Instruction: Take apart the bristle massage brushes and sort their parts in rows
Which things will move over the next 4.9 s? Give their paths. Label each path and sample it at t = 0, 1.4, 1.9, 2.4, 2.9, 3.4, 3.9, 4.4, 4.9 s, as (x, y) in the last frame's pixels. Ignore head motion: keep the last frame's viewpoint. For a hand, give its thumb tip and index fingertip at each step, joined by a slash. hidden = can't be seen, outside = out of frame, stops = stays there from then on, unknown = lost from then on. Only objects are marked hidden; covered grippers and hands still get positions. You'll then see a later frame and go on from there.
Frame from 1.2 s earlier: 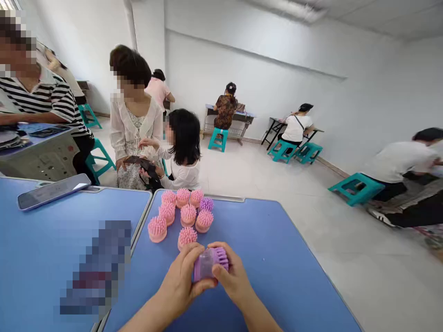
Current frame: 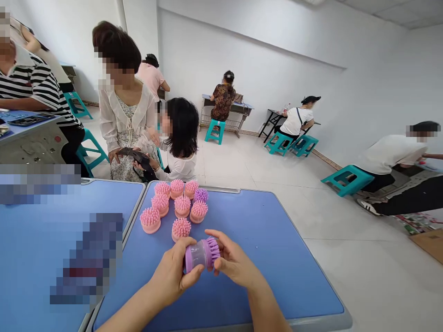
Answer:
purple bristle brush head: (212, 252) (214, 258) (213, 252) (218, 249) (238, 221) (271, 202) (269, 200) (276, 197) (274, 198)
purple brush cap: (188, 258) (189, 255) (189, 251) (187, 249) (188, 251) (191, 253) stops
left hand: (199, 263)/(197, 247) (201, 254)/(200, 251) (201, 253)/(199, 248) (198, 250)/(197, 245) (200, 253)/(198, 243) (204, 262)/(203, 245) stops
right hand: (217, 263)/(204, 233) (213, 272)/(207, 250) (207, 269)/(202, 243) (213, 267)/(205, 233) (233, 222)/(237, 217) (265, 201)/(275, 197) (276, 207)/(290, 201) (272, 195)/(275, 193) (267, 199)/(278, 193)

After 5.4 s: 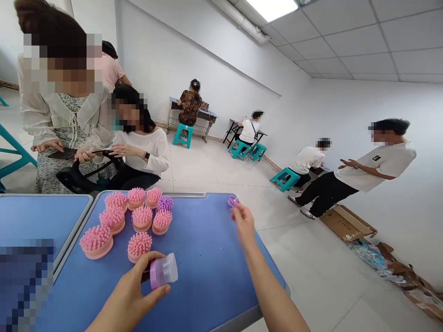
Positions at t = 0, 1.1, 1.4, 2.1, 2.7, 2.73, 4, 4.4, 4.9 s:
clear plastic brush body: (167, 269) (171, 284) (168, 288) (221, 206) stops
purple brush cap: (154, 274) (161, 280) (160, 286) (161, 288) (163, 285) (163, 285) (207, 204) stops
left hand: (166, 283)/(164, 259) (172, 283)/(165, 289) (169, 272)/(165, 293) (168, 272)/(167, 287) (170, 281)/(171, 276) (170, 283)/(172, 274) (167, 286)/(171, 262) (170, 297)/(176, 277) (173, 314)/outside
right hand: (232, 208)/(232, 205) (168, 298)/(161, 270) (178, 281)/(162, 273) (218, 209)/(223, 202) (221, 205)/(227, 198) (221, 205)/(227, 198) (202, 208)/(208, 199) (201, 208)/(205, 200) (132, 264)/(140, 234)

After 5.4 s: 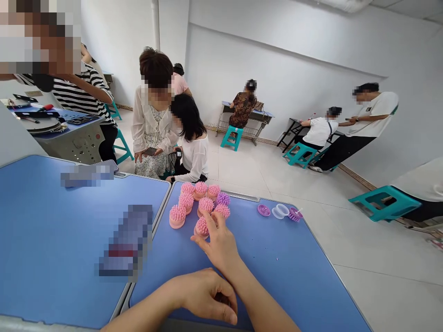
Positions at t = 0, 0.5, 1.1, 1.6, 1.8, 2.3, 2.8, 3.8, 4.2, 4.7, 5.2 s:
pink bristle brush head: (203, 226) (213, 234) (233, 236) (233, 244) (230, 246) (230, 248) (231, 245) (228, 251) (230, 247) (245, 242) (306, 224)
clear plastic brush body: hidden (206, 236) (222, 237) (223, 248) (219, 245) (219, 245) (219, 244) (219, 248) (218, 244) (217, 243) (219, 247)
peach brush cap: hidden (202, 237) (214, 237) (214, 251) (210, 247) (210, 245) (210, 243) (210, 242) (210, 241) (208, 240) (210, 243)
left hand: (240, 325)/(239, 327) (234, 313)/(240, 307) (219, 247)/(213, 222) (224, 256)/(223, 240) (222, 252)/(217, 238) (223, 249)/(217, 242) (222, 246)/(217, 243) (220, 233)/(214, 249) (224, 241)/(217, 246) (219, 234)/(213, 245) (221, 237)/(216, 245)
right hand: (194, 235)/(202, 210) (209, 237)/(207, 218) (230, 242)/(227, 228) (236, 246)/(223, 233) (231, 255)/(224, 237) (233, 248)/(220, 231) (232, 255)/(222, 227) (228, 260)/(218, 237) (225, 256)/(221, 237) (240, 256)/(237, 232) (303, 223)/(309, 223)

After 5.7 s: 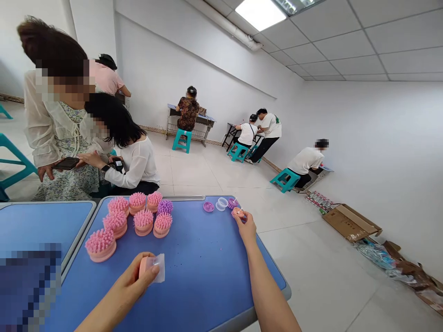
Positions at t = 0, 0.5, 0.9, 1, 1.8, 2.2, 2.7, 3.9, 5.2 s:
clear plastic brush body: (156, 268) (160, 268) (164, 269) (164, 269) (197, 235) (226, 214) (226, 215) stops
peach brush cap: (145, 269) (149, 272) (154, 274) (153, 273) (152, 272) (156, 273) (159, 277) (195, 228) (207, 219)
left hand: (159, 261)/(158, 263) (161, 281)/(162, 257) (166, 285)/(165, 258) (165, 277)/(165, 271) (158, 256)/(159, 266) (162, 262)/(164, 266) (167, 281)/(165, 260) (162, 277)/(164, 246) (160, 273)/(168, 262)
right hand: (236, 213)/(241, 212) (177, 262)/(173, 249) (164, 275)/(160, 261) (165, 284)/(161, 261) (196, 242)/(199, 227) (223, 216)/(226, 212) (226, 218)/(231, 209) (193, 237)/(196, 220) (177, 239)/(173, 238)

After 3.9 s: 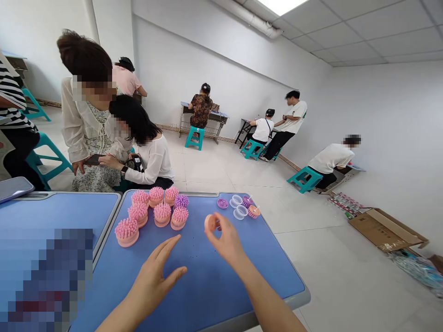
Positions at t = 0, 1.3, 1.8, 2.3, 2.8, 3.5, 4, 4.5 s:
peach brush cap: (210, 223) (224, 214) stops
pink bristle brush head: (180, 216) (180, 216) (180, 216) (178, 218) (185, 236) (186, 248) (184, 255) (184, 253)
clear plastic brush body: hidden hidden hidden hidden (174, 244) (175, 255) stops
peach brush cap: hidden hidden hidden hidden (166, 249) (166, 260) (163, 256) (162, 254)
left hand: (181, 266)/(181, 238) (178, 262)/(186, 252) (177, 261)/(178, 273) (175, 263)/(181, 266) (172, 257)/(165, 233) (178, 259)/(173, 249) (169, 247)/(168, 259) (171, 246)/(166, 259)
right hand: (208, 231)/(211, 215) (193, 231)/(189, 231) (173, 221)/(183, 202) (175, 224)/(180, 206) (178, 240)/(179, 224) (183, 249)/(178, 246) (179, 275)/(178, 249) (179, 276)/(177, 239)

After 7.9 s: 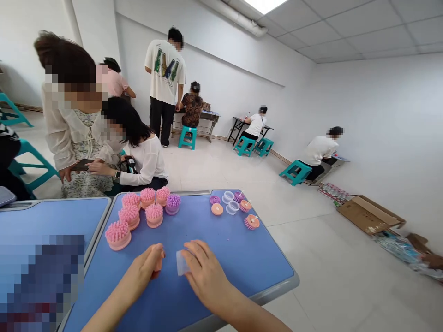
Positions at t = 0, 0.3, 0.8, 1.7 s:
clear plastic brush body: (182, 263) (232, 225) (237, 222) (237, 222)
peach brush cap: (157, 263) (162, 260) (163, 261) (174, 265)
left hand: (163, 244)/(165, 261) (170, 246)/(165, 265) (173, 247)/(166, 265) (181, 281)/(181, 244)
right hand: (189, 268)/(179, 252) (229, 228)/(231, 213) (237, 225)/(237, 223) (186, 251)/(170, 266)

